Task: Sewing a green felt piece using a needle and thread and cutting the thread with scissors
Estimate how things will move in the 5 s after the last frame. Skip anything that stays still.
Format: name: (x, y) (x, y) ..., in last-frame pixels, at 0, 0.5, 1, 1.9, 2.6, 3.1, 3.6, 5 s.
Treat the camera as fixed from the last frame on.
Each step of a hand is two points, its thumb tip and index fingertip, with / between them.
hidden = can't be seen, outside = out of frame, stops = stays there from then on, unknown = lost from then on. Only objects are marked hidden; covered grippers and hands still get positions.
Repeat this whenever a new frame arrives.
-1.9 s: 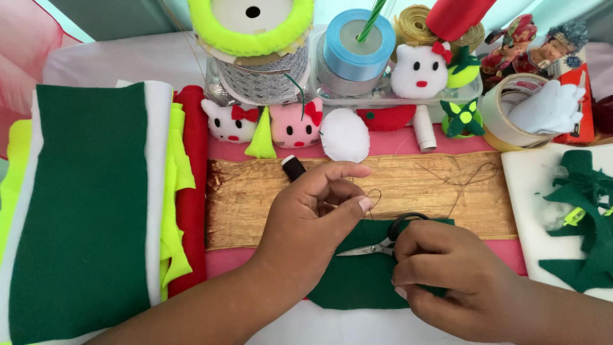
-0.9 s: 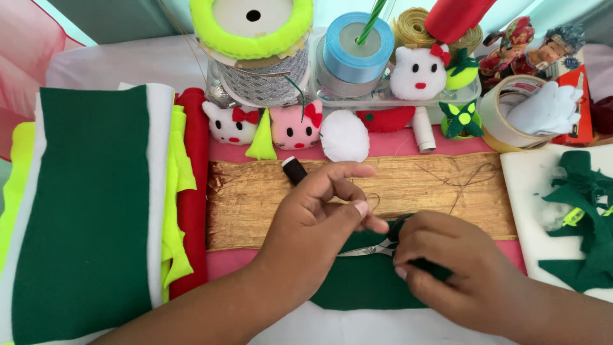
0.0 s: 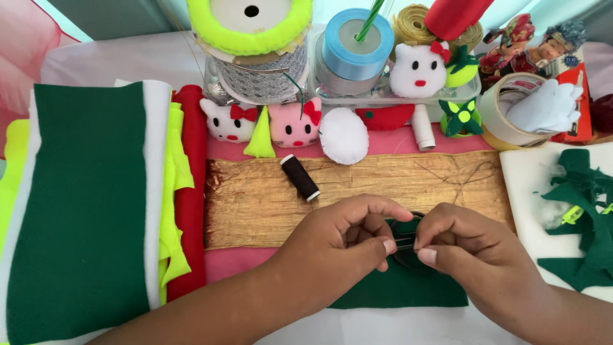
black thread with needle: (404, 247) (403, 246) (392, 241) (402, 247) (393, 246) (397, 243) (395, 234) (404, 214)
left hand: (381, 245)/(409, 221) (390, 250)/(410, 213) (381, 234)/(389, 199) (395, 253)/(411, 222) (389, 238)/(394, 207) (393, 239)/(390, 203) (391, 233)/(388, 200) (385, 238)/(406, 208)
right hand: (421, 249)/(419, 252) (420, 238)/(414, 223) (414, 253)/(408, 232) (416, 247)/(410, 240) (406, 258)/(398, 240) (405, 254)/(401, 236) (405, 246)/(402, 226) (419, 219)/(418, 219)

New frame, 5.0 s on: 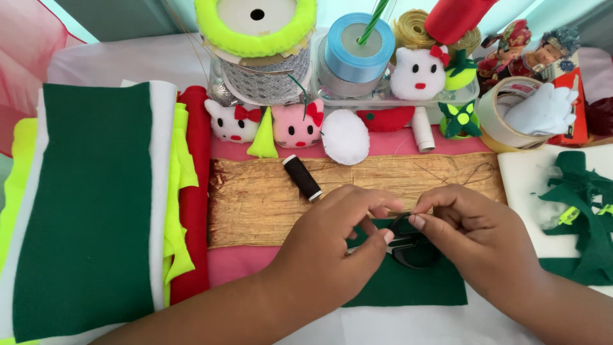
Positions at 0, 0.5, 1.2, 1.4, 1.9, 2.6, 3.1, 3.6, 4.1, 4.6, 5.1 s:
black thread with needle: (404, 214) (400, 220) (410, 232) (403, 237) (401, 240) (407, 229) (408, 232) (402, 235) (406, 215) (405, 210) (398, 215)
left hand: (386, 237)/(406, 207) (387, 233)/(392, 228) (404, 252)/(405, 241) (397, 236)/(388, 233) (392, 237)/(381, 239) (388, 255)/(391, 251) (396, 240)/(402, 227) (390, 237)/(390, 237) (383, 214)/(388, 211) (373, 204)/(380, 208) (367, 207)/(375, 214)
right hand: (419, 219)/(417, 219) (412, 225)/(409, 225) (418, 234)/(407, 239) (406, 239)/(402, 242) (404, 244)/(403, 245) (418, 233)/(415, 233) (413, 236)/(412, 236) (409, 239)/(408, 239) (426, 226)/(430, 244) (444, 210)/(444, 226) (470, 236)/(479, 248)

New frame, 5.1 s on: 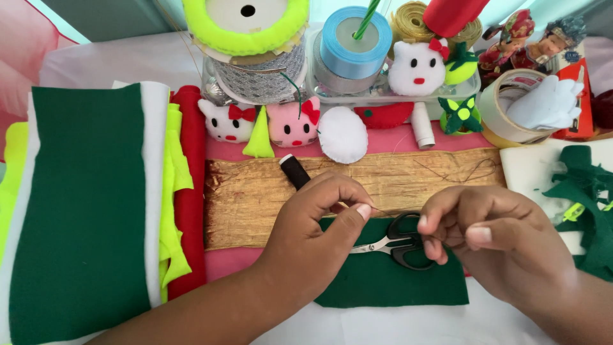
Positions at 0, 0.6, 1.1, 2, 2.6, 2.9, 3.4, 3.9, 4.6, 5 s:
black thread with needle: (395, 215) (394, 211) (394, 211) (393, 241) (402, 228) (414, 237) (401, 227) stops
left hand: (362, 207)/(371, 215) (360, 207)/(366, 214) (359, 205)/(365, 212) (358, 247)/(359, 250) (382, 222)/(398, 228) (393, 235)/(408, 237) (400, 248)/(408, 245) (397, 244)/(408, 242) (397, 242)/(409, 242) (400, 248)/(409, 247)
right hand: (469, 235)/(478, 248) (478, 226)/(487, 240) (478, 224)/(485, 240) (420, 233)/(426, 246) (438, 223)/(441, 233) (443, 235)/(438, 241) (436, 217)/(426, 204) (431, 220)/(435, 154) (418, 247)/(406, 237) (426, 250)/(418, 247)

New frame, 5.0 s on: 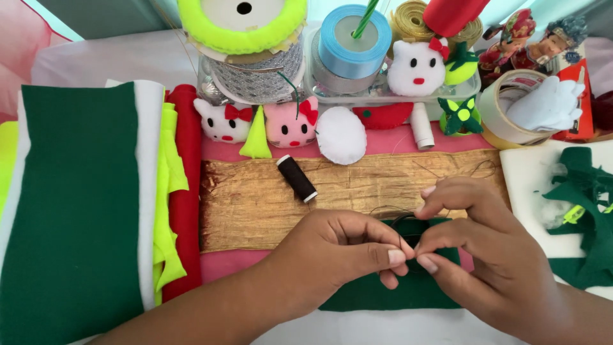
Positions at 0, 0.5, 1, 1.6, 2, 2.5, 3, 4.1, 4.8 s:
black thread with needle: (400, 235) (396, 236) (382, 215) (391, 228) (398, 233) (400, 247) (406, 244) (424, 246) (410, 249)
left hand: (402, 255)/(411, 253) (395, 246)/(401, 244) (382, 228)/(378, 213) (395, 239)/(391, 224) (401, 247)/(396, 234) (392, 243)/(401, 239) (392, 242)/(404, 238) (408, 259)/(420, 246) (386, 244)/(413, 239)
right hand: (428, 256)/(420, 253) (403, 272)/(404, 266) (420, 251)/(412, 245) (400, 240)/(392, 232) (399, 249)/(392, 235) (402, 257)/(385, 244) (405, 246)/(393, 246) (407, 254)/(410, 265) (409, 257)/(405, 256)

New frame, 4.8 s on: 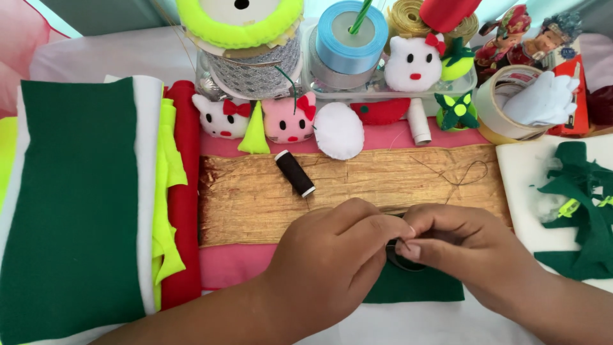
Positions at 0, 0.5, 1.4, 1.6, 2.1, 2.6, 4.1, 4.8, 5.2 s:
black thread with needle: (405, 241) (382, 218) (384, 227) (380, 221) (375, 220) (379, 231) (421, 201) (423, 204) (417, 205)
left hand: (380, 236)/(408, 230) (378, 220)/(381, 201) (373, 211)/(384, 200) (367, 205)/(379, 195) (359, 192)/(370, 182) (358, 205)/(365, 213) (398, 240)/(360, 264) (392, 236)/(361, 259) (365, 224)/(364, 240)
right hand: (404, 250)/(401, 249) (403, 240)/(402, 246) (398, 247)/(402, 257) (398, 254)/(404, 264) (396, 273)/(397, 277) (416, 245)/(424, 254) (481, 190)/(478, 195) (481, 188)/(483, 192) (449, 208)/(450, 213)

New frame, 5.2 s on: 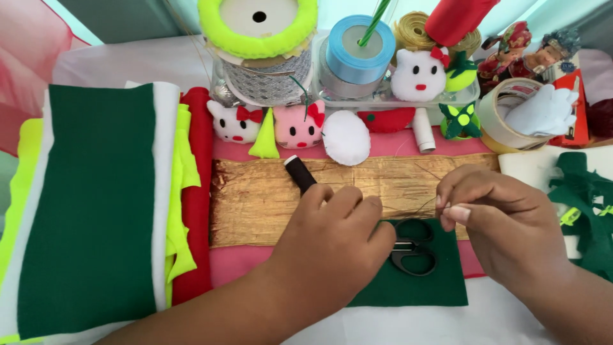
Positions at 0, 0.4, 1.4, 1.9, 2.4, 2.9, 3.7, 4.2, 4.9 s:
black thread with needle: (420, 208) (414, 220) (417, 211) (373, 194) (369, 191) (358, 176) (285, 126) (359, 170) (363, 174)
black-handled scissors: (402, 247) (402, 247) (402, 247) (402, 247) (392, 248) (425, 229) (399, 250) (423, 230) (414, 223)
left hand: (369, 225)/(368, 241) (402, 260)/(412, 205) (388, 222)/(389, 234) (350, 182)/(369, 185) (341, 184)/(360, 187) (348, 183)/(361, 190) (264, 119)/(278, 120) (349, 177)/(364, 182) (354, 182)/(362, 194)
right hand: (451, 211)/(451, 216) (417, 238)/(412, 236) (443, 203)/(444, 217) (410, 258)/(385, 223) (412, 266)/(391, 239) (424, 272)/(409, 220) (425, 274)/(401, 238) (424, 257)/(407, 218) (428, 248)/(408, 216)

